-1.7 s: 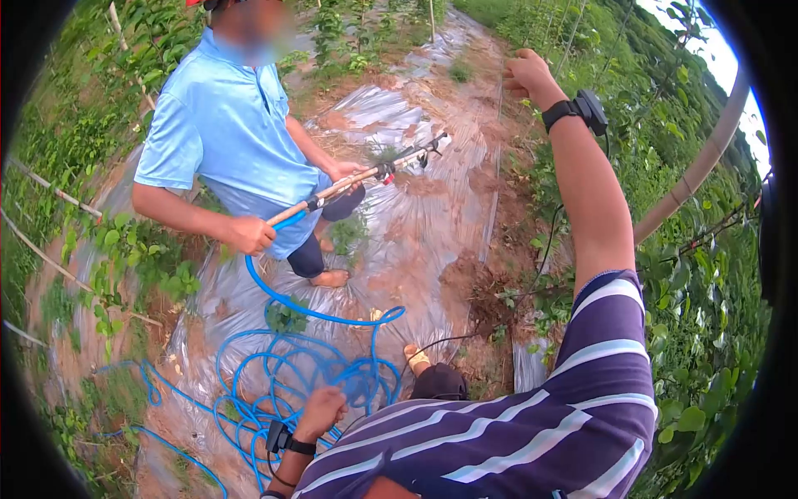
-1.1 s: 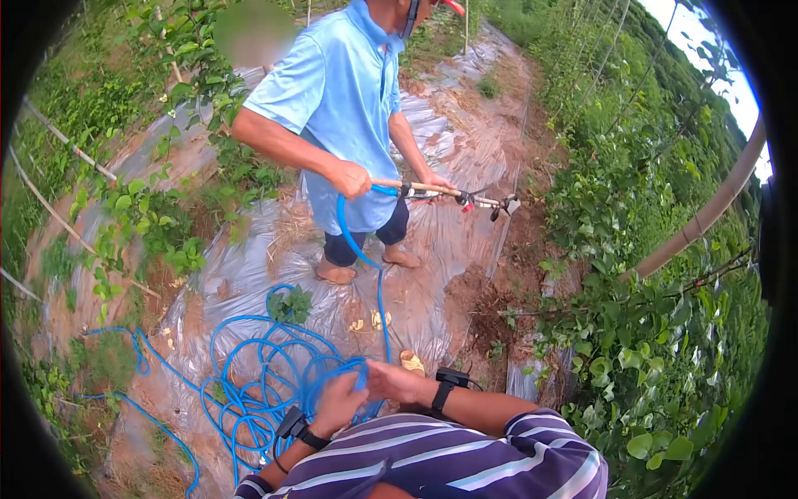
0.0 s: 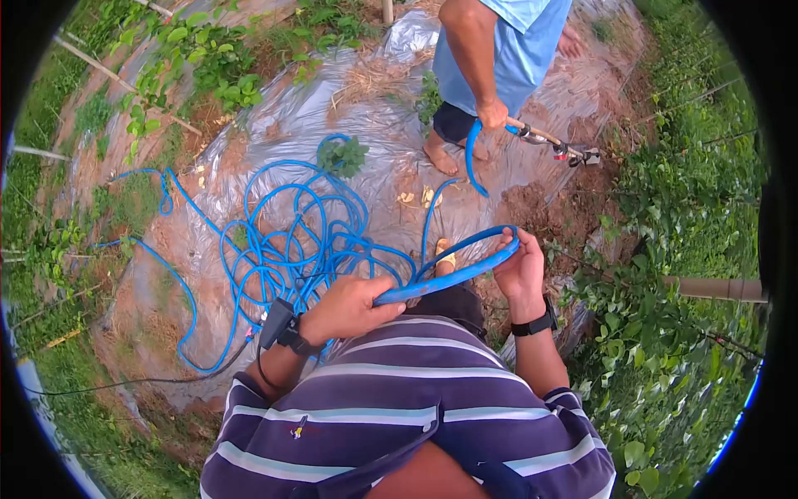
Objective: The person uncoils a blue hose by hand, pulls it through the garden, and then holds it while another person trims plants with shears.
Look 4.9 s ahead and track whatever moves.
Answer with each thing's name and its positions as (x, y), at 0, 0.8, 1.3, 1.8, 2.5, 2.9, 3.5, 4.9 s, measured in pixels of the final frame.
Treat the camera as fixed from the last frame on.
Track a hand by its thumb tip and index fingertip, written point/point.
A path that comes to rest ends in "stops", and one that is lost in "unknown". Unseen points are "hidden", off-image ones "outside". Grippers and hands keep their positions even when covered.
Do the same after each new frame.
blue garden hose: (411, 292) (422, 306) (432, 215) (323, 126) (344, 239) (360, 277) (360, 259) (348, 277)
left hand: (403, 314)/(390, 305) (417, 322)/(412, 311) (424, 213)/(412, 215) (101, 13)/(75, 59) (305, 212)/(288, 210) (324, 291)/(317, 277) (316, 291)/(307, 290) (335, 299)/(332, 294)
right hand: (519, 231)/(506, 230) (494, 257)/(477, 256) (744, 314)/(746, 272) (437, 235)/(425, 249) (417, 281)/(418, 275) (410, 277)/(416, 270) (436, 269)/(440, 267) (451, 244)/(457, 258)

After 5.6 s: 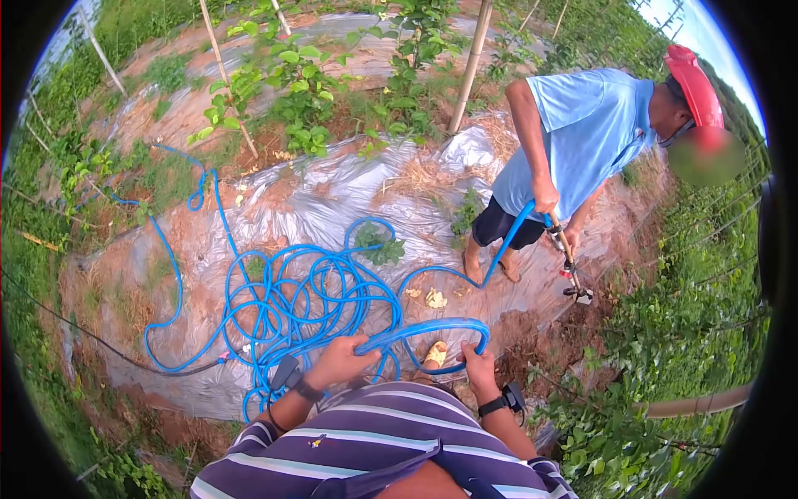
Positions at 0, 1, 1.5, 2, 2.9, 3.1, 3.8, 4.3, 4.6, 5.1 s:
blue garden hose: (393, 336) (394, 344) (390, 347) (413, 331) (426, 327) (426, 329) (425, 330) (400, 348) (368, 359) (357, 366)
left hand: (379, 355)/(373, 354) (391, 355)/(386, 354) (384, 359)/(380, 356) (384, 359)/(381, 358) (394, 357)/(384, 360) (395, 360)/(385, 362) (390, 359)/(380, 362) (379, 371)/(371, 371) (350, 383)/(344, 382) (340, 392)/(334, 386)
right hand: (464, 342)/(463, 353) (472, 344)/(470, 354) (467, 341)/(467, 352) (467, 345)/(463, 353) (474, 343)/(469, 355) (474, 345)/(470, 355) (475, 347)/(469, 356) (458, 350)/(455, 359) (435, 354)/(434, 364) (426, 360)/(425, 371)

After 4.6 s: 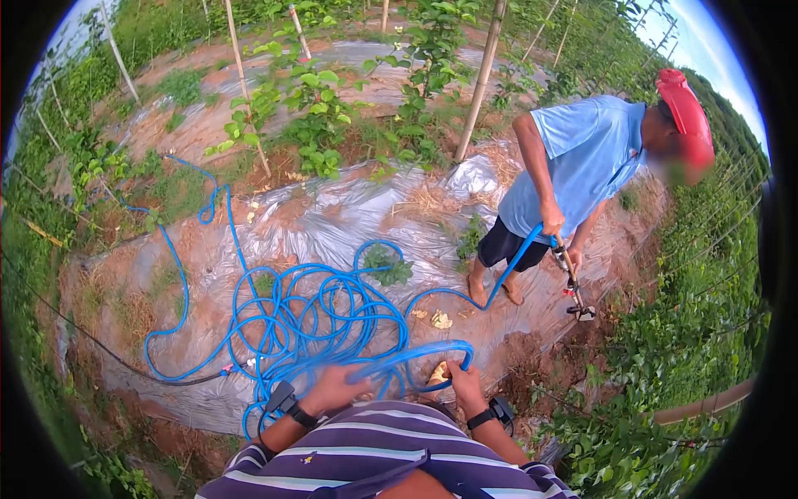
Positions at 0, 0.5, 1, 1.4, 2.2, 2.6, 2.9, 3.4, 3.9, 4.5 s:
blue garden hose: (387, 362) (375, 369) (381, 376) (375, 366) (385, 371) (385, 373) (384, 367) (393, 361) (374, 373) (397, 360)
left hand: (372, 381)/(365, 381) (361, 390)/(354, 386) (370, 394)/(362, 392) (354, 393)/(344, 385) (363, 396)/(357, 390) (366, 395)/(360, 389) (359, 393)/(354, 391) (359, 393)/(354, 393) (357, 386)/(351, 385) (359, 397)/(353, 397)
right hand: (449, 360)/(448, 370) (440, 366)/(439, 376) (441, 375)/(439, 385) (433, 368)/(432, 376) (438, 374)/(438, 383) (439, 375)/(438, 384) (437, 372)/(435, 382) stops

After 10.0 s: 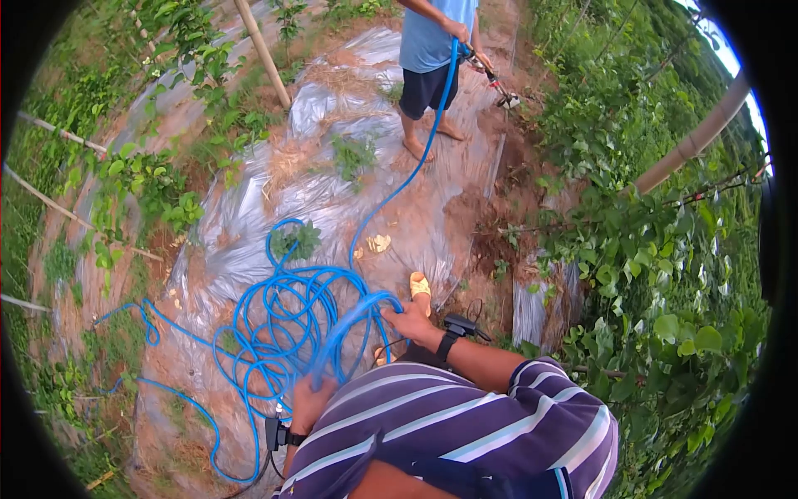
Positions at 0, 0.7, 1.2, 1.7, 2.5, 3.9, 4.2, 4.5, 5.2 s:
blue garden hose: (342, 326) (323, 340) (282, 351) (260, 375) (300, 308) (342, 306) (352, 287) stops
left hand: (334, 381)/(330, 385) (330, 354)/(321, 357) (322, 343)/(317, 342) (317, 343)/(315, 346) (334, 318)/(332, 319) (333, 319)/(331, 321) (341, 321)/(338, 325) stops
right hand: (382, 310)/(387, 321) (378, 313)/(375, 301) (489, 289)/(494, 292) (438, 266)/(445, 270) (364, 285)/(347, 264) (388, 283)/(390, 278) (390, 268)/(395, 267) (390, 268)/(393, 268) (386, 266)/(389, 266)

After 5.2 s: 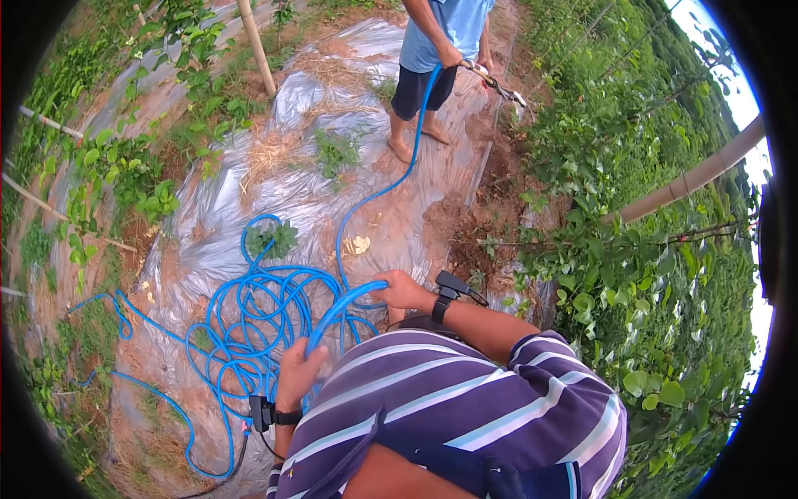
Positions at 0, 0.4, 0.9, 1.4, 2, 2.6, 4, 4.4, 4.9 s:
blue garden hose: (330, 314) (335, 312) (332, 313) (334, 312) (343, 310) (357, 301) (319, 352) (317, 367) (325, 381)
left hand: (324, 350)/(319, 356) (329, 346)/(326, 353) (327, 346)/(324, 353) (328, 347)/(326, 351) (332, 347)/(329, 349) (358, 336)/(353, 334) (301, 393)/(294, 390) (303, 406)/(299, 407) (324, 397)/(314, 396)
right hand: (370, 292)/(373, 291) (376, 289)/(384, 291) (372, 290)/(380, 292) (375, 291)/(380, 291) (378, 287)/(384, 285) (376, 277)/(377, 270) (364, 303)/(362, 297) (363, 339)/(361, 335) (346, 374)/(345, 370)

